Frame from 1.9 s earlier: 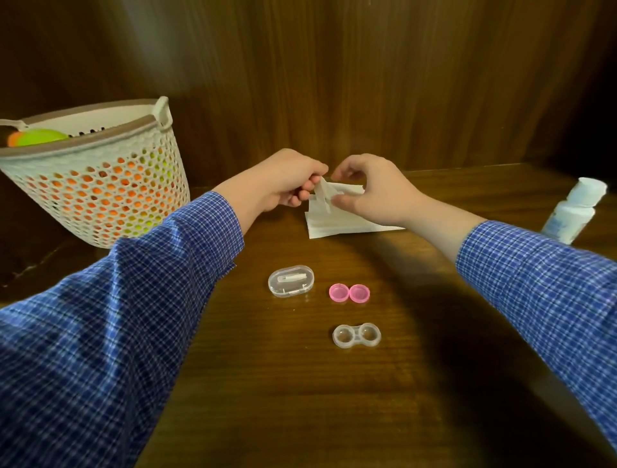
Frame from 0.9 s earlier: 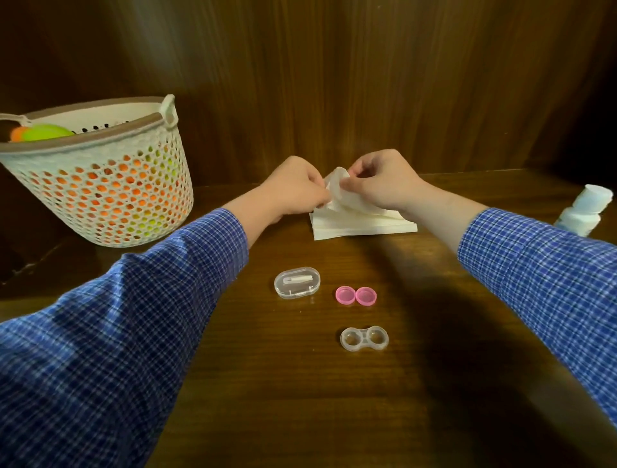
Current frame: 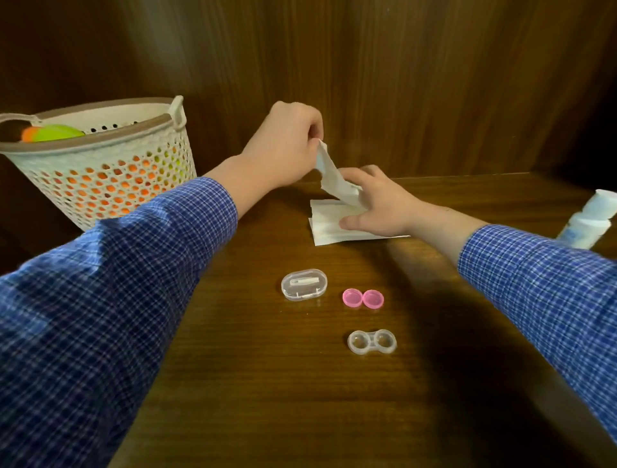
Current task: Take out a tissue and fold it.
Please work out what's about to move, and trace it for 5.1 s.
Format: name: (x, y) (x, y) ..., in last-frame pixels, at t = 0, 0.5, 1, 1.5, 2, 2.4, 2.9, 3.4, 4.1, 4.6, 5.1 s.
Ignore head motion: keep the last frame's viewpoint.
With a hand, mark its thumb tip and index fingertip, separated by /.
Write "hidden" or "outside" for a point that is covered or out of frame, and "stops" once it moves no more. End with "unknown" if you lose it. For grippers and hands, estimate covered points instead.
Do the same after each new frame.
white tissue sheet: (337, 181) (278, 135) (310, 155) (363, 281) (385, 254) (363, 268) (361, 291) (361, 303) (355, 282) (364, 290) (382, 315)
left hand: (313, 130)/(320, 134) (264, 73)/(268, 75) (290, 77)/(300, 65) (277, 226)/(299, 188) (312, 198)/(372, 214) (327, 247)/(332, 224) (320, 260)/(320, 237) (334, 292)/(341, 284) (342, 283)/(349, 277) (345, 290)/(354, 276) (360, 299)/(361, 317)
right hand: (337, 222)/(334, 170) (330, 227)/(339, 181) (369, 163)/(333, 153) (428, 228)/(469, 116) (436, 203)/(429, 228) (396, 238)/(396, 247) (384, 290)/(369, 257) (373, 284)/(364, 286) (377, 296)/(365, 290) (380, 286)/(370, 277) (404, 286)/(385, 304)

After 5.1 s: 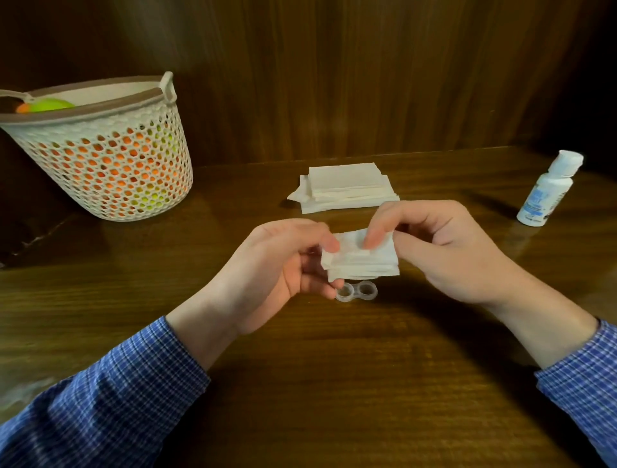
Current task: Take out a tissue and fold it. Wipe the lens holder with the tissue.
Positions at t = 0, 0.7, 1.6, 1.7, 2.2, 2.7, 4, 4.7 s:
white tissue sheet: (361, 257) (364, 248) (392, 289) (390, 295) (388, 295) (396, 276) (393, 262) (388, 271)
clear double-well lens holder: (356, 290) (356, 290) (356, 290) (350, 291) (348, 293) (353, 259) (350, 254) (358, 269)
left hand: (340, 242)/(341, 258) (331, 245)/(335, 238) (362, 298)/(361, 273) (361, 295)/(361, 282) (358, 300)/(355, 294) (355, 275)/(366, 257) (352, 258)/(370, 270) (357, 283)/(363, 274)
right hand: (381, 235)/(363, 246) (357, 254)/(355, 250) (381, 299)/(361, 284) (377, 304)/(358, 290) (369, 303)/(355, 295) (375, 277)/(360, 261) (384, 262)/(362, 250) (366, 283)/(356, 288)

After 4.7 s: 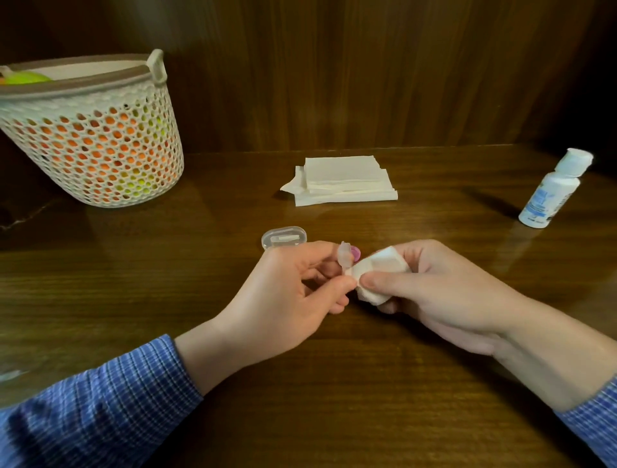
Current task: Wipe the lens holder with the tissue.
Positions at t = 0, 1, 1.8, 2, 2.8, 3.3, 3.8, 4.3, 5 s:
white tissue sheet: (380, 269) (376, 261) (378, 250) (375, 259) (378, 275) (380, 298) (395, 243) (388, 251) (407, 248)
clear double-well lens holder: (348, 266) (339, 254) (332, 250) (336, 249) (350, 279) (343, 303) (354, 246) (339, 241) (339, 248)
left hand: (347, 281)/(354, 271) (340, 270)/(343, 259) (346, 257)/(351, 247) (339, 261)/(343, 244) (353, 273)/(369, 304) (355, 284)/(358, 336) (363, 277)/(352, 228) (343, 254)/(354, 236) (341, 247)/(365, 258)
right hand: (357, 281)/(346, 286) (353, 267)/(336, 271) (358, 248)/(345, 247) (350, 256)/(340, 255) (361, 266)/(335, 247) (350, 297)/(328, 292) (356, 241)/(363, 270) (353, 254)/(345, 268) (385, 248)/(362, 239)

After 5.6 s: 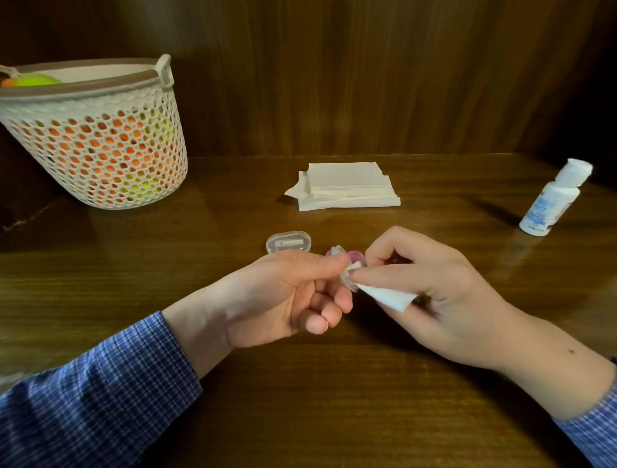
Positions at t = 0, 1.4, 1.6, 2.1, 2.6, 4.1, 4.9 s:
white tissue sheet: (386, 294) (399, 257) (393, 265) (401, 281) (394, 287) (389, 241) (391, 245)
clear double-well lens holder: (344, 269) (352, 261) (347, 259) (348, 263) (350, 267) (334, 248) (356, 272)
left hand: (349, 255)/(359, 285) (357, 260)/(374, 269) (355, 258)/(370, 268) (357, 270)/(370, 275) (356, 279)/(367, 272) (347, 254)/(336, 242) (365, 276)/(361, 237)
right hand: (365, 285)/(341, 269) (374, 264)/(369, 244) (374, 267)/(371, 238) (373, 279)/(367, 238) (364, 294)/(353, 250) (363, 245)/(365, 224) (362, 253)/(359, 255)

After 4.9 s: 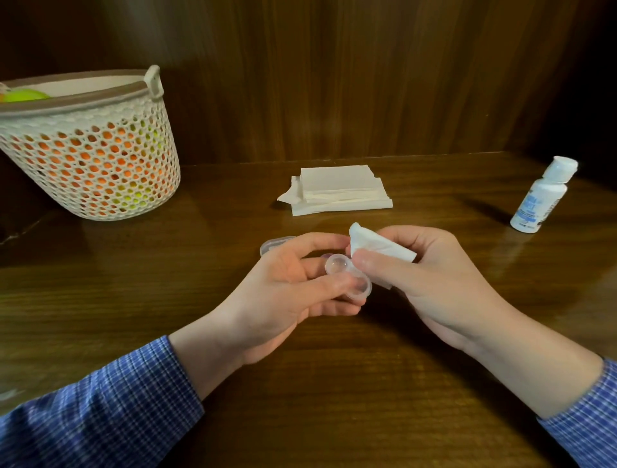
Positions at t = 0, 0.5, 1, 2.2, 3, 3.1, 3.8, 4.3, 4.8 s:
white tissue sheet: (382, 248) (363, 260) (369, 252) (368, 262) (372, 252) (372, 258) (349, 267) (358, 237) (369, 233)
clear double-well lens holder: (348, 276) (344, 287) (349, 281) (354, 287) (335, 263) (332, 263) (309, 343) (290, 335) (290, 335)
left hand: (356, 280)/(353, 240) (351, 292)/(345, 278) (344, 279)/(357, 260) (340, 282)/(366, 268) (330, 269)/(330, 247) (327, 267)/(325, 246) (313, 356)/(313, 337) (323, 265)/(322, 242) (335, 265)/(343, 217)
right hand: (353, 256)/(351, 259) (348, 271)/(339, 276) (359, 263)/(335, 259) (360, 272)/(349, 259) (354, 265)/(349, 248) (354, 272)/(347, 256) (339, 271)/(320, 265) (342, 240)/(336, 233) (354, 233)/(352, 231)

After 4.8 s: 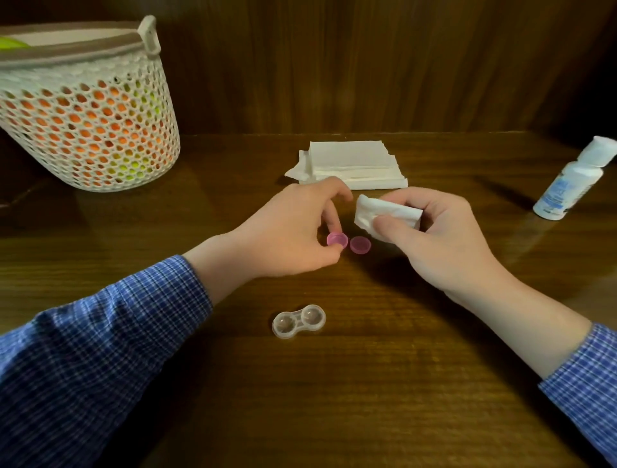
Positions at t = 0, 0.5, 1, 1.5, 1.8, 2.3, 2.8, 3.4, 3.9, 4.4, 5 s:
white tissue sheet: (387, 214) (371, 242) (376, 236) (382, 243) (384, 234) (398, 230) (397, 225) (389, 262) (400, 243) (388, 249) (393, 249)
pink lens cap: (337, 239) (337, 226) (345, 218) (348, 223) (349, 227) (355, 235) (357, 223) (360, 226) (362, 229) (353, 240) (352, 245)
left hand: (347, 247)/(357, 197) (345, 248)/(335, 192) (339, 231)/(349, 207) (343, 223)/(362, 214) (350, 233)/(353, 211) (357, 239)/(361, 208) (354, 241)/(360, 213) (355, 222)/(377, 252) (362, 239)/(384, 243) (351, 225)/(376, 253) (350, 248)/(377, 259)
right hand: (370, 214)/(368, 212) (354, 246)/(336, 226) (355, 238)/(341, 218) (360, 238)/(346, 226) (357, 250)/(337, 231) (370, 236)/(348, 228) (360, 224)/(353, 240) (360, 253)/(361, 241) (361, 239)/(362, 242) (352, 252)/(357, 248) (352, 249)/(357, 258)

